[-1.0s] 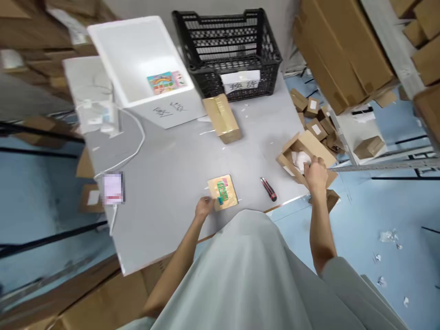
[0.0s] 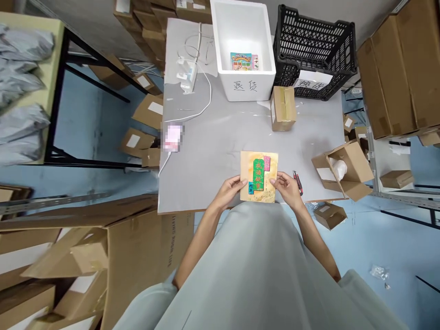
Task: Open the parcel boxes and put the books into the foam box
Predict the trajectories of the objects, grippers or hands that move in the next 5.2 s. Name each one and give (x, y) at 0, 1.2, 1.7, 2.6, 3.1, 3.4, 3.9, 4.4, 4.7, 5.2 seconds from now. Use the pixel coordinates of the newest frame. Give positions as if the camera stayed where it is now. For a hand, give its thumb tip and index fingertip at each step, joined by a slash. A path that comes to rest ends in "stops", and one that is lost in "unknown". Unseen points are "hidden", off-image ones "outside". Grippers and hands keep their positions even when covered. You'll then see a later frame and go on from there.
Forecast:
yellow book with green title: (258, 177) (256, 172) (257, 173) (262, 164) (266, 174) (263, 173) (268, 167) (265, 184) (262, 183) (264, 172)
left hand: (249, 180)/(252, 179) (254, 183)/(251, 176) (253, 187)/(252, 179) (260, 191)/(262, 177) (249, 178)/(248, 171) (255, 184)/(249, 179) (267, 189)/(266, 180) (251, 181)/(249, 178) (247, 180)/(246, 181) (254, 170)/(257, 169)
right hand: (270, 180)/(269, 175) (275, 180)/(276, 164) (275, 180)/(276, 165) (258, 187)/(259, 172) (281, 175)/(275, 170) (281, 171)/(278, 167) (273, 174)/(267, 170) (274, 186)/(268, 181) (272, 188)/(268, 181) (277, 165)/(268, 166)

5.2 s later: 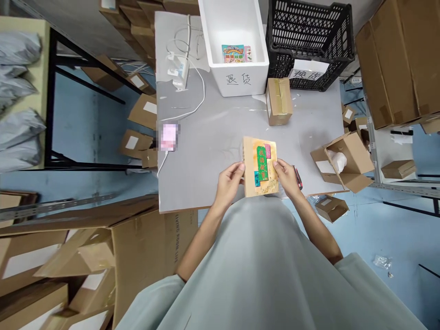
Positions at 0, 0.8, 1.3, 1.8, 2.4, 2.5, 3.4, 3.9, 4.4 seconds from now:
white foam wrapping sheet: (339, 161) (339, 161) (339, 161) (339, 161) (339, 161) (339, 161) (345, 185) (355, 220) (355, 204)
yellow book with green title: (261, 167) (254, 114) (234, 59) stops
open cardboard box: (343, 162) (343, 162) (343, 162) (343, 162) (343, 162) (347, 163) (341, 180) (354, 218) (355, 203)
left hand: (249, 165)/(252, 164) (250, 116)/(249, 118) (232, 59)/(224, 53) (224, 78)/(219, 66) (284, 170)/(283, 168) (290, 168)/(288, 166) (331, 187)/(329, 178) (341, 222)/(347, 217) (347, 203)/(350, 202)
right hand: (272, 159)/(264, 160) (257, 107)/(259, 100) (236, 50)/(244, 50) (250, 79)/(247, 75) (327, 171)/(322, 169) (350, 179)/(348, 177) (352, 204)/(346, 206) (345, 240)/(342, 240) (344, 212)/(345, 214)

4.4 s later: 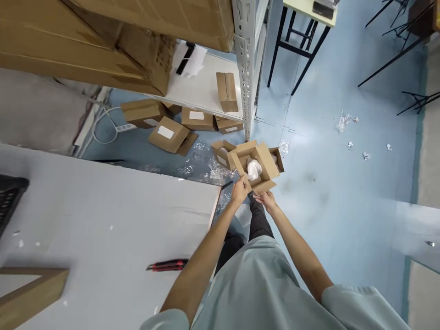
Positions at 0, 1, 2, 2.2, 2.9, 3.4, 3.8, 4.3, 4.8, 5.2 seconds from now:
white foam wrapping sheet: (254, 170) (252, 154) hidden hidden hidden hidden hidden hidden hidden hidden
open cardboard box: (254, 167) (252, 153) hidden hidden hidden hidden hidden hidden hidden hidden
small taped parcel box: (29, 295) (29, 295) (29, 295) (29, 295) outside outside outside outside outside (138, 329)
red and black utility knife: (168, 266) (168, 266) (168, 266) (168, 266) (168, 266) (168, 266) (168, 266) (168, 266) (172, 267) (160, 276)
left hand: (248, 184)/(249, 176) (243, 177)/(245, 171) outside outside outside outside outside outside outside outside
right hand: (257, 191)/(260, 190) (252, 168)/(254, 166) (107, 310)/(110, 304) outside outside outside outside outside (159, 284)/(163, 261) (152, 289)/(156, 276)

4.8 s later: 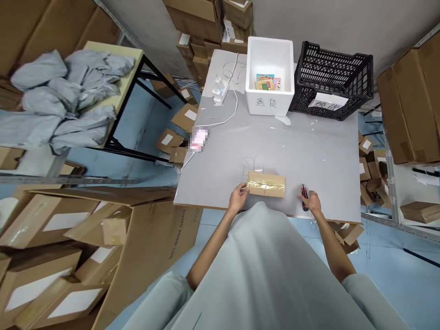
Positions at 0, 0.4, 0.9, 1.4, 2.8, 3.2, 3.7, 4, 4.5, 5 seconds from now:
small taped parcel box: (266, 184) (267, 183) (268, 182) (270, 182) (264, 183) (264, 184) (282, 179) (277, 184) stops
red and black utility knife: (305, 197) (303, 193) (260, 184) (260, 183) (305, 186) (292, 188) (302, 185) (284, 188) (272, 193) (266, 193)
left hand: (247, 190)/(248, 184) (250, 188)/(249, 180) (250, 187)/(251, 180) (251, 188)/(251, 180) (251, 186)/(247, 172) (274, 198)/(277, 175) (278, 198)/(272, 170) (270, 195)/(264, 176) (261, 181)/(260, 178) (260, 181)/(261, 179)
right hand: (300, 194)/(307, 191) (300, 192)/(304, 191) (263, 188)/(261, 183) (264, 186)/(262, 183) (301, 189)/(302, 188) (289, 182)/(292, 185) (298, 188)/(298, 184) (281, 191)/(281, 185) (273, 198)/(272, 188) (270, 199)/(270, 189)

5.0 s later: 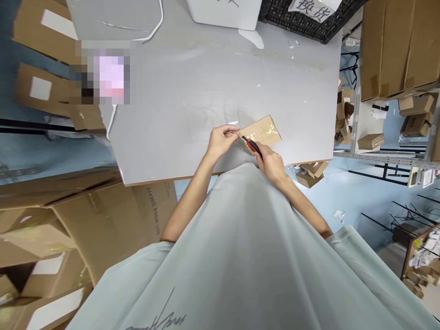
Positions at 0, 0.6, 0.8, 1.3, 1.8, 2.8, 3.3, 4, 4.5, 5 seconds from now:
small taped parcel box: (261, 135) (261, 137) (263, 139) (259, 137) (257, 137) (250, 124) (250, 127) (249, 126) (248, 133) (260, 133)
red and black utility knife: (252, 147) (251, 150) (256, 155) (292, 141) (296, 141) stops
left hand: (239, 134)/(240, 131) (239, 137)/(241, 133) (240, 138)/(242, 134) (235, 139)/(234, 137) (239, 141)/(238, 143) (225, 125)/(220, 117) (218, 127)/(217, 125) (223, 133)/(216, 120) (238, 138)/(232, 129) (237, 132)/(236, 131)
right hand: (257, 153)/(254, 142) (259, 163)/(252, 151) (264, 168)/(259, 157) (293, 140)/(292, 141) (251, 139)/(258, 120) (285, 122)/(270, 120) (277, 123)/(266, 122) (276, 126)/(267, 130) (265, 127)/(257, 130) (262, 140)/(273, 123)

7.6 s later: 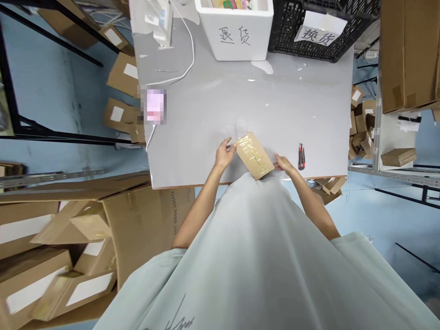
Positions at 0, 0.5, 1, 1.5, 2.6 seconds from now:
red and black utility knife: (301, 157) (301, 157) (291, 142) (247, 151) (291, 149)
left hand: (236, 144)/(233, 138) (236, 151)/(233, 147) (240, 159)/(236, 152) (240, 159)/(242, 149) (240, 160)/(242, 149)
right hand: (272, 155)/(269, 164) (285, 148)/(287, 147) (290, 149)/(292, 143) (256, 153)/(250, 151) (299, 150)/(290, 152)

